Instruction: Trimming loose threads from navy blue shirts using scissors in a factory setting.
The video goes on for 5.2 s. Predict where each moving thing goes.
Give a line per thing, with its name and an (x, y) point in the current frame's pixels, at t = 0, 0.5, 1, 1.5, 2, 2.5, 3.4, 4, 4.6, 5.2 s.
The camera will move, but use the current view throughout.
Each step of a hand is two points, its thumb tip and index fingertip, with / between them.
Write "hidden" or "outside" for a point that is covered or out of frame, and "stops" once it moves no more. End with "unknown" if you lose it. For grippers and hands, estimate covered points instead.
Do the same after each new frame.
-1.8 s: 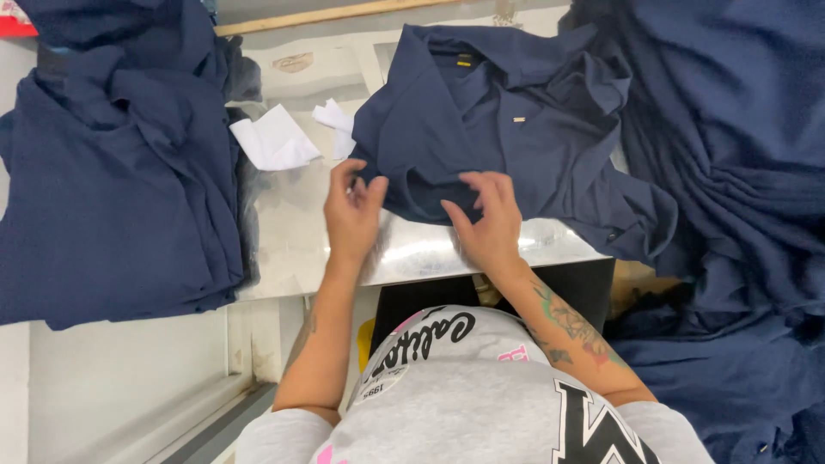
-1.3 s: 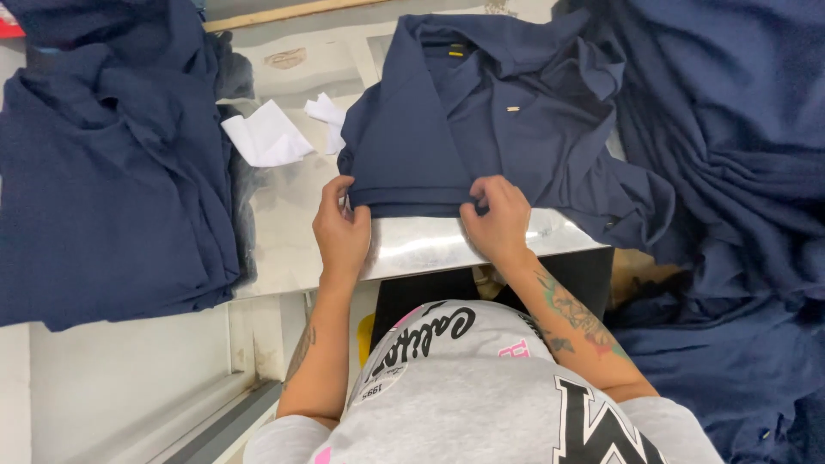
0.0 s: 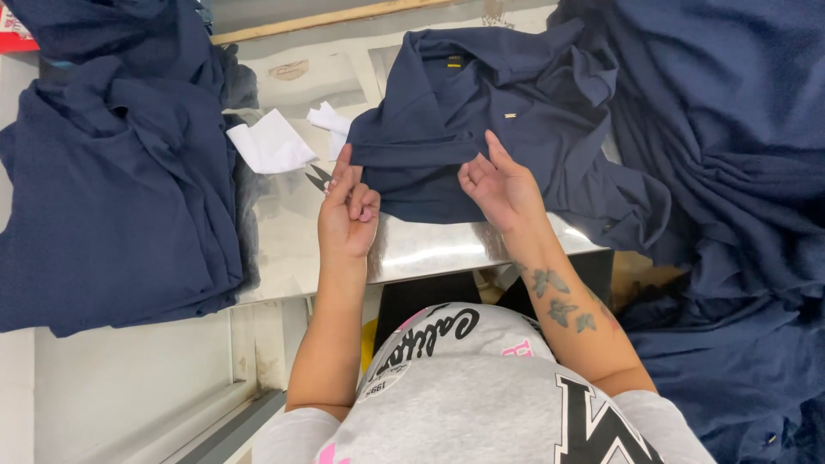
navy blue T-shirt: (498, 135) (497, 137) (496, 138) (496, 139) (503, 140) (465, 147) (466, 144) (467, 149) stops
small thread snips: (321, 180) (329, 184) (351, 195) (310, 191) (268, 188) (224, 184) (462, 187) (387, 140) (403, 160) (425, 175)
left hand: (351, 170)/(349, 147) (364, 182)/(364, 158) (388, 191)/(391, 169) (383, 197)/(379, 161) (392, 189)/(397, 168) (255, 178)/(237, 169) (499, 198)/(481, 168) (415, 141)/(419, 130) (436, 159)/(439, 148) (454, 177)/(430, 138)
right hand: (490, 146)/(487, 131) (483, 153)/(492, 139) (409, 173)/(409, 174) (408, 180)/(413, 168) (404, 190)/(407, 173) (539, 94)/(591, 63) (532, 175)/(501, 174) (559, 167)/(519, 155) (541, 152)/(508, 148) (490, 186)/(497, 186)

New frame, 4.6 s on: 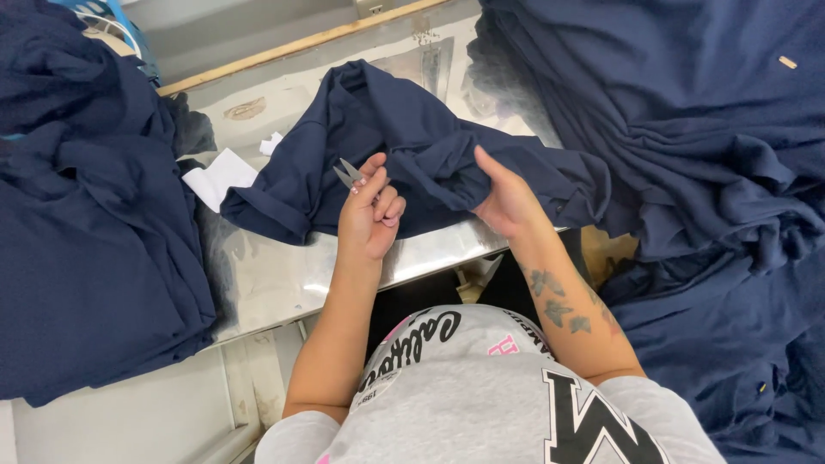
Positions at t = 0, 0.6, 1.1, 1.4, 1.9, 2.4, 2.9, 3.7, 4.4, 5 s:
navy blue T-shirt: (406, 155) (409, 157) (392, 157) (407, 168) (435, 140) (433, 140) (431, 141) (425, 155) (409, 159) (414, 158)
small thread snips: (351, 175) (374, 186) (396, 155) (407, 138) (404, 135) (403, 134) (401, 132) (397, 131) (383, 117) (385, 116)
left hand: (382, 170)/(383, 159) (401, 184)/(372, 151) (429, 162)/(433, 136) (420, 136)/(419, 125) (417, 133)/(417, 119) (414, 130)/(414, 118) (413, 130)/(411, 112) (408, 128)/(409, 114) (392, 119)/(400, 116) (391, 118)/(404, 116)
right hand: (477, 147)/(450, 149) (437, 187)/(444, 186) (427, 179)/(433, 171) (437, 171)/(436, 172) (447, 169)/(445, 176) (444, 170)/(453, 185) (439, 175)/(446, 178) (437, 176)/(445, 183) stops

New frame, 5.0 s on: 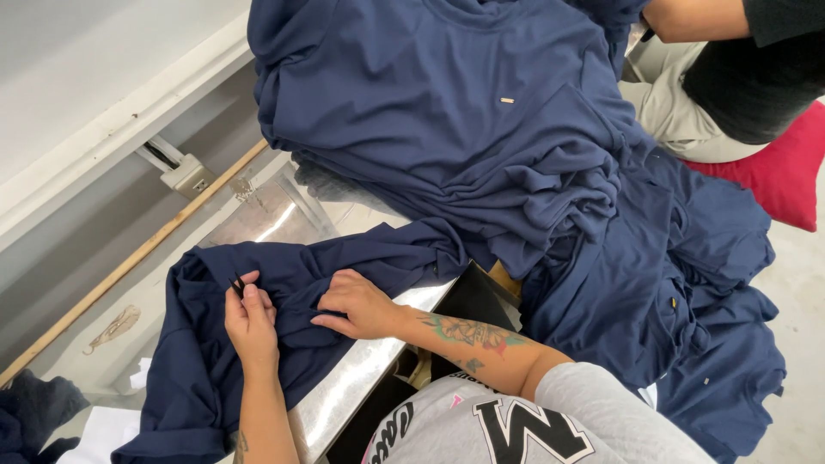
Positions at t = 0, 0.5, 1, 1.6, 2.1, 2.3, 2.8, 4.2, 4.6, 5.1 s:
navy blue T-shirt: (286, 309) (288, 311) (287, 311) (287, 312) (299, 295) (302, 298) (285, 310) (279, 341) (293, 332) (284, 345)
small thread snips: (240, 287) (241, 288) (242, 287) (242, 288) (191, 306) (196, 305) (157, 331) (101, 404) (244, 398) (318, 373)
left hand: (246, 287)/(259, 276) (247, 287)/(259, 276) (251, 287)/(262, 278) (250, 287)/(261, 278) (209, 300)/(207, 294) (210, 297)/(208, 291) (170, 316)/(153, 316) (128, 380)/(137, 371) (265, 370)/(233, 361) (326, 375)/(314, 361)
right hand: (313, 320)/(324, 315) (313, 322)/(324, 315) (314, 323)/(325, 317) (313, 323)/(324, 317) (435, 184)/(442, 169) (410, 209)/(402, 213) (303, 259)/(297, 248) (329, 317)/(322, 309) (334, 318)/(328, 326) (333, 328)/(327, 329)

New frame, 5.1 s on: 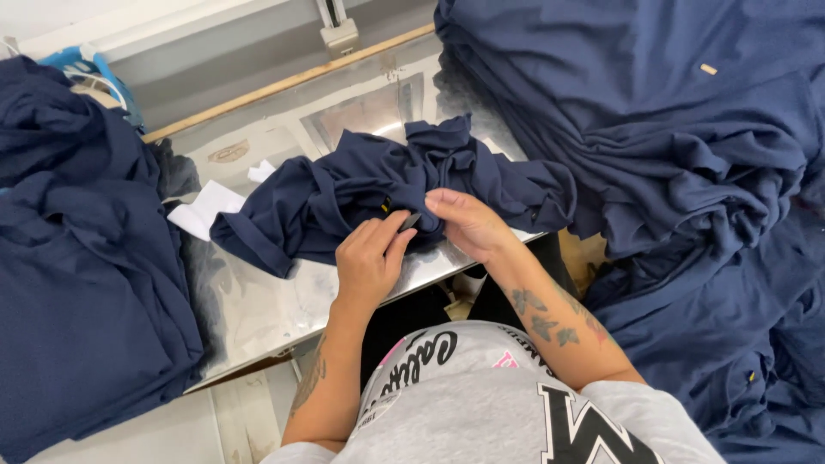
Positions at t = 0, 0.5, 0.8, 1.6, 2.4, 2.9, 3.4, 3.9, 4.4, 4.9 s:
small thread snips: (409, 223) (396, 214) (389, 206) (395, 206) (400, 212) (402, 213) (404, 216) (405, 215) (383, 202) (395, 212)
left hand: (414, 228)/(409, 212) (415, 213)/(415, 201) (405, 206)/(407, 199) (411, 210)/(408, 196) (392, 216)/(403, 201) (392, 217)/(403, 202) (392, 220)/(406, 205) (393, 219)/(407, 205) (399, 216)/(393, 184) (405, 214)/(409, 206)
right hand: (428, 202)/(421, 202) (442, 189)/(433, 171) (417, 202)/(417, 194) (416, 207)/(416, 200) (411, 212)/(409, 205) (410, 215)/(408, 208) (410, 219)/(408, 211) (411, 219)/(407, 211) (411, 217)/(410, 206) (413, 221)/(413, 207)

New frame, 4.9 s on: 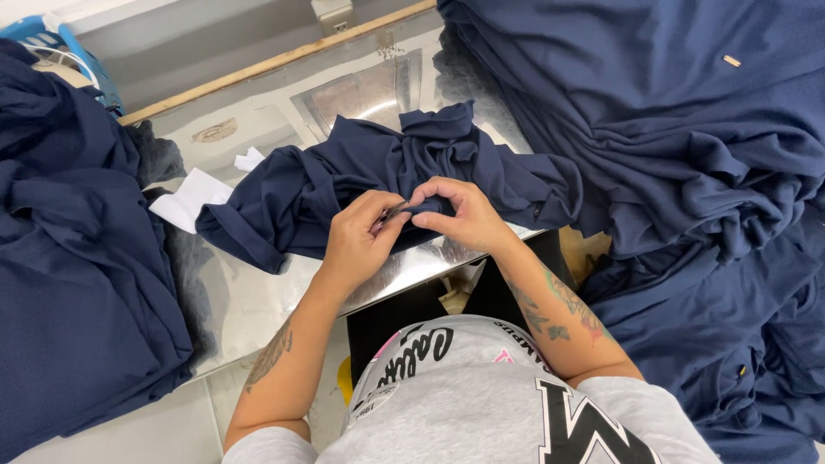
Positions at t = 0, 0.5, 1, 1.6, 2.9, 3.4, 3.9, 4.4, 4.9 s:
small thread snips: (393, 211) (391, 211) (401, 216) (399, 216) (389, 207) (392, 225) (379, 215) (411, 231) (388, 215)
left hand: (404, 213)/(408, 206) (404, 212)/(407, 204) (402, 222)/(406, 196) (391, 221)/(399, 205) (386, 213)/(395, 190) (394, 211)/(400, 208) (383, 213)/(383, 204) (388, 213)/(395, 213) (385, 215)/(389, 199)

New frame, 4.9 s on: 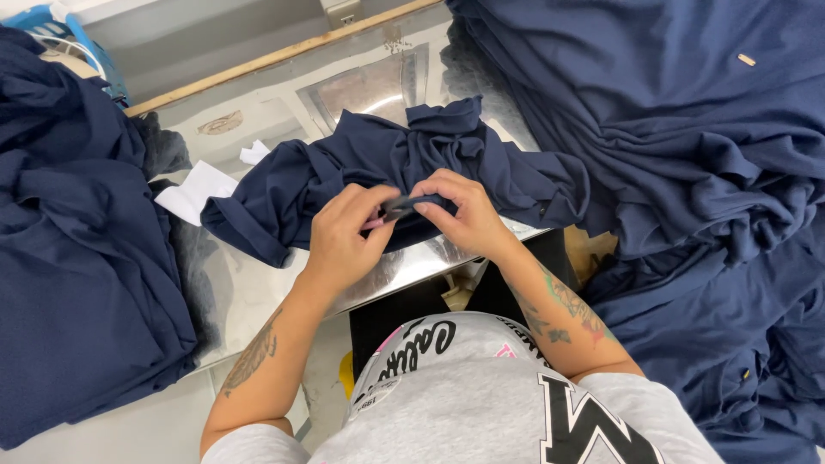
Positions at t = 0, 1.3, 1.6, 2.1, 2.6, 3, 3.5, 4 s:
small thread snips: (394, 211) (375, 197) (391, 207) (401, 208) (403, 210) (383, 191) (390, 216) (401, 214)
left hand: (392, 211)/(396, 195) (377, 201)/(382, 192) (385, 212)/(394, 189) (392, 214)/(404, 198) (395, 213)/(405, 198) (385, 203)/(385, 176) (408, 209)/(408, 201) (407, 207)/(412, 202)
right hand: (417, 203)/(411, 197) (413, 206)/(409, 200) (417, 204)/(412, 199) (414, 206)/(408, 201) (412, 207)/(407, 201) (415, 205)/(412, 189) (431, 198)/(428, 176) (427, 200)/(433, 184)

